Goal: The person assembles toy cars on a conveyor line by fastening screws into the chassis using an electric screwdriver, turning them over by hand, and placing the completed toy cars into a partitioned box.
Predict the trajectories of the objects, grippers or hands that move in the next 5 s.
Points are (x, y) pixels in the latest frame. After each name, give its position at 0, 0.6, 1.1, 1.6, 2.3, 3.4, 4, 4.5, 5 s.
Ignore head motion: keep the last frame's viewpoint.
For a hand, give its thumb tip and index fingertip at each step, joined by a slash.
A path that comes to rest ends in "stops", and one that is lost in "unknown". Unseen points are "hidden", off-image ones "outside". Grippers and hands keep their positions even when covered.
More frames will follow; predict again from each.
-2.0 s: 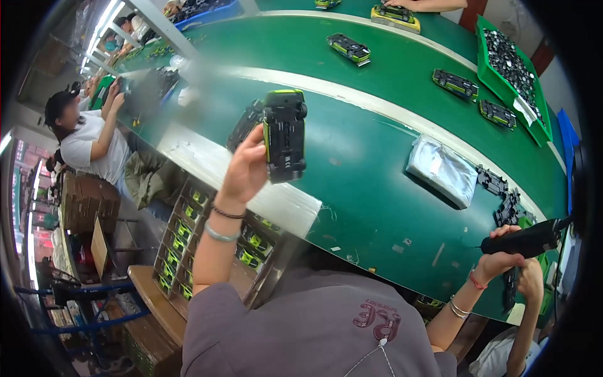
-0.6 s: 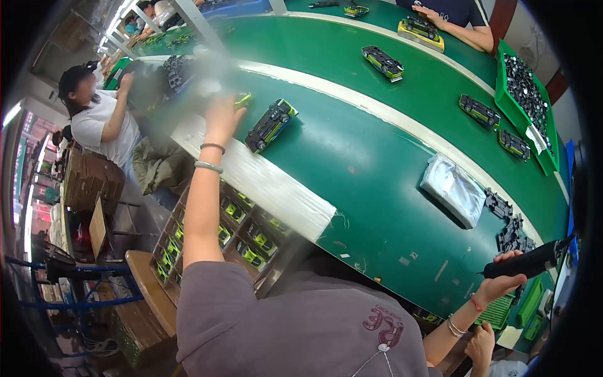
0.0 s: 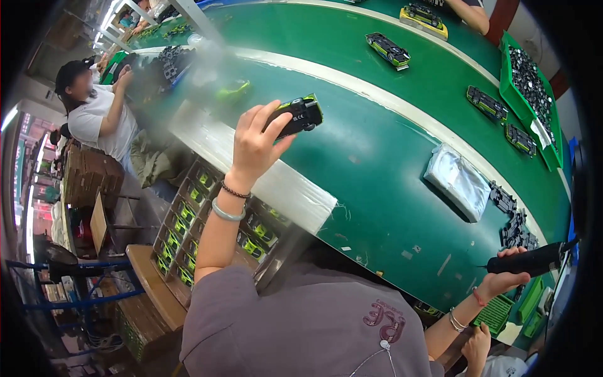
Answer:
lime green toy car: (293, 118) (292, 112) (269, 100) (257, 102) (231, 97) (222, 121) (356, 64) (373, 69) (433, 101)
left hand: (288, 133)/(288, 115) (292, 131)/(288, 112) (276, 115)/(256, 96) (245, 104)/(240, 74) (215, 94)/(210, 84) (216, 123)/(204, 112) (344, 61)/(334, 43) (356, 69)/(356, 47) (416, 87)/(417, 80)
right hand: (528, 282)/(521, 246) (528, 286)/(521, 248) (528, 283)/(521, 247) (528, 284)/(521, 248) (527, 284)/(520, 249) (522, 280)/(518, 246) (516, 290)/(512, 254) stops

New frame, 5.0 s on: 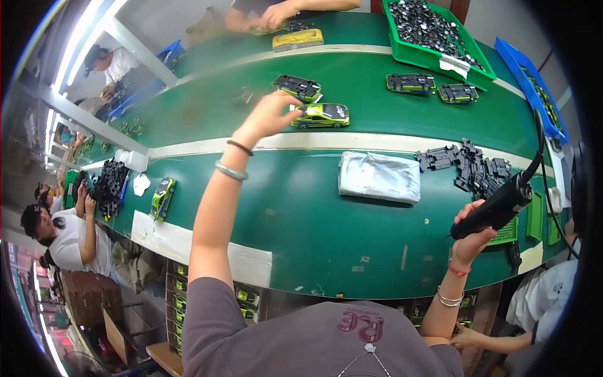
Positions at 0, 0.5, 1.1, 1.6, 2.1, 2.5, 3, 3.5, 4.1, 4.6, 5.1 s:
black electric screwdriver: (494, 209) (492, 209) (491, 209) (492, 207) (491, 209) (493, 208) (496, 219) (493, 229) stops
lime green toy car: (320, 116) (444, 123) (282, 120) (224, 128) (395, 123) (313, 109) (289, 206) (309, 215) (310, 220) (305, 213) (302, 214)
left hand: (299, 114)/(299, 105) (429, 129)/(436, 128) (253, 101)/(254, 98) (219, 114)/(212, 110) (399, 116)/(403, 105) (306, 116)/(314, 105) (269, 204)/(294, 183) (288, 215)/(312, 189) (288, 220)/(314, 194) (283, 212)/(309, 190) (280, 210)/(311, 193)
right hand: (495, 237)/(474, 202) (493, 235)/(469, 204) (490, 237)/(472, 201) (495, 232)/(475, 199) (491, 235)/(471, 202) (493, 236)/(472, 200) (500, 244)/(475, 204) (498, 260)/(473, 213) (497, 258)/(471, 211) (500, 255)/(475, 209) unknown

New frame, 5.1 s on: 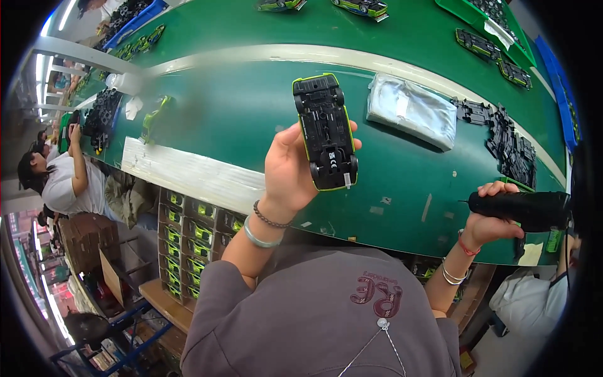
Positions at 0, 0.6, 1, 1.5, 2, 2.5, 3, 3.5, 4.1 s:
black electric screwdriver: (522, 209) (523, 214) (521, 220) (515, 230) (520, 224) (521, 219) (504, 277) (511, 330) (542, 224)
lime green toy car: (325, 132) (317, 129) (228, 115) stops
lime green toy car: (478, 44) (478, 44) (478, 44) (490, 51) (455, 78) (416, 105) (411, 103) stops
green perforated screw tray: (517, 186) (517, 186) (517, 186) (517, 186) (517, 186) (517, 186) (518, 208) (517, 207) (410, 171)
left hand: (298, 124)/(338, 109) (293, 121)/(324, 110) (235, 126)/(221, 105) (484, 58)/(489, 43) (432, 88)/(450, 63) (402, 116)/(418, 96) (500, 204)/(512, 182) (499, 220)/(517, 192) (377, 188)/(400, 149)

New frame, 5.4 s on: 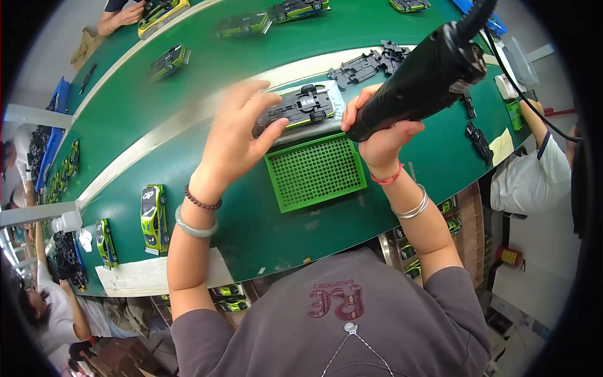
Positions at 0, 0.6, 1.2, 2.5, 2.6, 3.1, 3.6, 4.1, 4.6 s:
black electric screwdriver: (415, 85) (408, 28) (353, 28) (425, 95) (423, 92) (281, 14) (239, 34) (227, 35) (250, 35)
left hand: (283, 122)/(277, 101) (291, 131)/(296, 105) (289, 133)/(294, 106) (288, 135)/(294, 101) (276, 132)/(272, 84) (262, 139)/(254, 100) (263, 142)/(255, 105) (262, 146)/(258, 104) (252, 125)/(245, 114)
right hand: (428, 134)/(360, 101) (446, 75)/(349, 45) (385, 51)/(318, 57) (433, 143)/(365, 105) (437, 142)/(364, 103) (330, 51)/(238, 69) (259, 56)/(223, 90) (250, 65)/(224, 96) (276, 76)/(227, 82)

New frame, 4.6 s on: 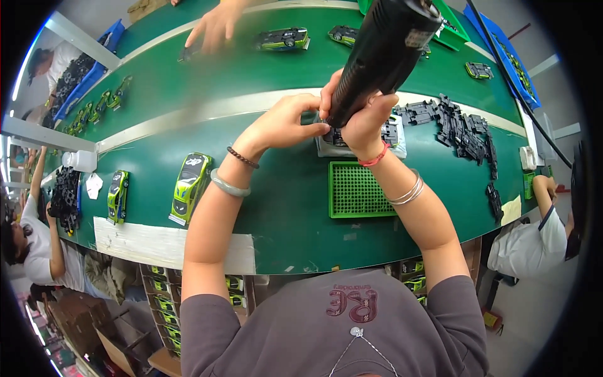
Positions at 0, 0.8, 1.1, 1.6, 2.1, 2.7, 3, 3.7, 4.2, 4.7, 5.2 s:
black electric screwdriver: (377, 58) (353, 59) (337, 50) (491, 175) (485, 174) (484, 177) (485, 171) (471, 147) (463, 142) (489, 158) (487, 168)
lime green toy car: (356, 131) (356, 131) (356, 130) (230, 53) (348, 64) (169, 82) (134, 164) (231, 335) (214, 368) (185, 355) hidden
left hand: (326, 132)/(322, 120) (326, 132)/(319, 126) (334, 149)/(334, 112) (239, 72)/(245, 43) (354, 69)/(352, 59) (162, 105)/(159, 83) (137, 176)/(122, 158) (226, 331)/(223, 334) (213, 360)/(209, 362) (186, 350)/(184, 352) (203, 192)/(180, 173)
right hand: (400, 104)/(329, 86) (373, 85)/(318, 101) (364, 75)/(320, 94) (496, 205)/(461, 168) (491, 202)/(454, 167) (490, 204)/(457, 167) (492, 197)/(458, 161) (471, 138)/(432, 115) (453, 110)/(412, 98) (499, 182)/(465, 146) (494, 193)/(460, 157)

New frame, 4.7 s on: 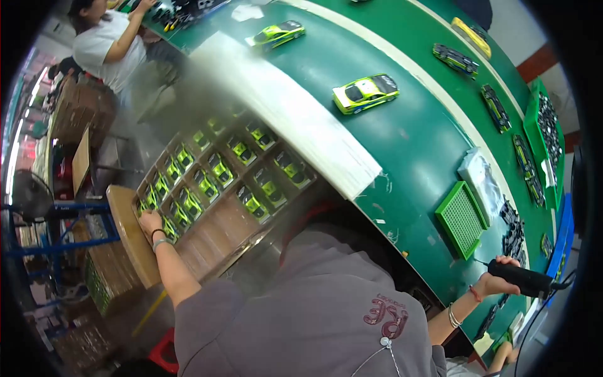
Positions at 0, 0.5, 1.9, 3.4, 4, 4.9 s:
lime green toy car: (366, 93) (372, 90) (403, 103) (413, 105) (438, 131) (448, 126)
left hand: (154, 210)/(150, 209) (370, 105)/(370, 75) (378, 83)/(417, 97) (414, 107)/(414, 94) (439, 159)/(439, 97) (458, 142)/(451, 117)

